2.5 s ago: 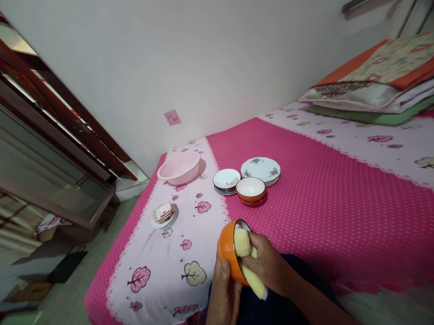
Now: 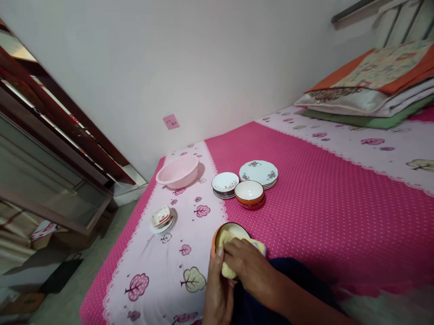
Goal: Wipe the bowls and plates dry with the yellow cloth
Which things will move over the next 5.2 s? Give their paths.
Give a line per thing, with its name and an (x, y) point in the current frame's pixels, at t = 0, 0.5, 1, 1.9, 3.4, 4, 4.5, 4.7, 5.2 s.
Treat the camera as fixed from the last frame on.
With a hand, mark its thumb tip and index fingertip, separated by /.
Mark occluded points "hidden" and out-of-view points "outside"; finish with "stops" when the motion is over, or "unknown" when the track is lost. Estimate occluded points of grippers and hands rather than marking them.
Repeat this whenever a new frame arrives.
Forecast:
orange bowl with white inside: (228, 242) (223, 245) (232, 247) (226, 253) (225, 241) (225, 242) (232, 245) (228, 249) (231, 250)
yellow cloth: (234, 251) (267, 229) (254, 205) (230, 226) (244, 225) (238, 210) (244, 215) stops
left hand: (221, 249)/(225, 240) (215, 240)/(215, 231) (240, 263)/(224, 232) (231, 256)/(223, 233) (215, 241)/(202, 225) (216, 240)/(199, 222) (233, 250)/(221, 224) (226, 246)/(209, 225) (229, 251)/(212, 229)
right hand: (227, 264)/(219, 264) (271, 229)/(265, 225) (263, 220)/(246, 203) (244, 244)/(217, 221) (230, 240)/(226, 222) (232, 237)/(228, 220) (241, 239)/(235, 217) (238, 239)/(234, 218) (237, 240)/(234, 223)

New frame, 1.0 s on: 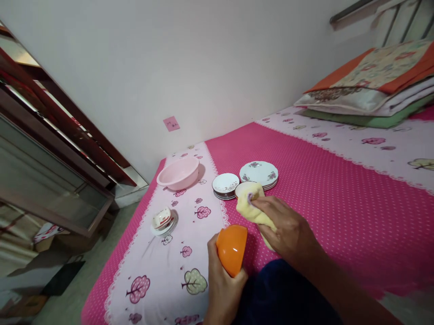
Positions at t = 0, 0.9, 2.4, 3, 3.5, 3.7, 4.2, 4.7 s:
orange bowl with white inside: (232, 248) (226, 255) (224, 242) (224, 244) (231, 246) (227, 251) (230, 251) (208, 250)
yellow cloth: (254, 207) (230, 227) (244, 226) (237, 212) (243, 216) (241, 216) (243, 217) (235, 260)
left hand: (240, 264)/(224, 234) (231, 258)/(223, 235) (214, 243)/(201, 226) (216, 242)/(199, 223) (232, 251)/(221, 226) (226, 248)/(209, 226) (229, 253)/(212, 231) (202, 249)/(194, 234)
right hand: (262, 221)/(246, 204) (243, 245)/(217, 223) (230, 242)/(225, 224) (232, 239)/(227, 222) (240, 240)/(235, 218) (238, 241)/(233, 220) (237, 241)/(234, 224) (225, 261)/(218, 244)

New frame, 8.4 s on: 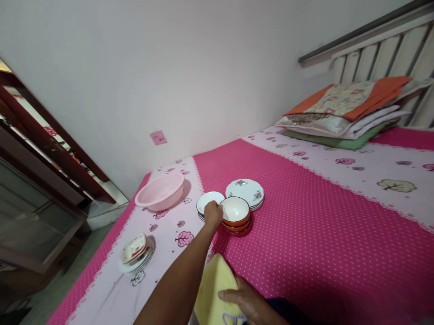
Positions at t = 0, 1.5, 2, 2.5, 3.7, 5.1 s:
yellow cloth: (216, 291) (216, 307) (216, 308) (217, 310) (212, 299) (212, 304)
stack of small plates and square dishes: (135, 252) (135, 252) (135, 252) (135, 252) (149, 251) (202, 251)

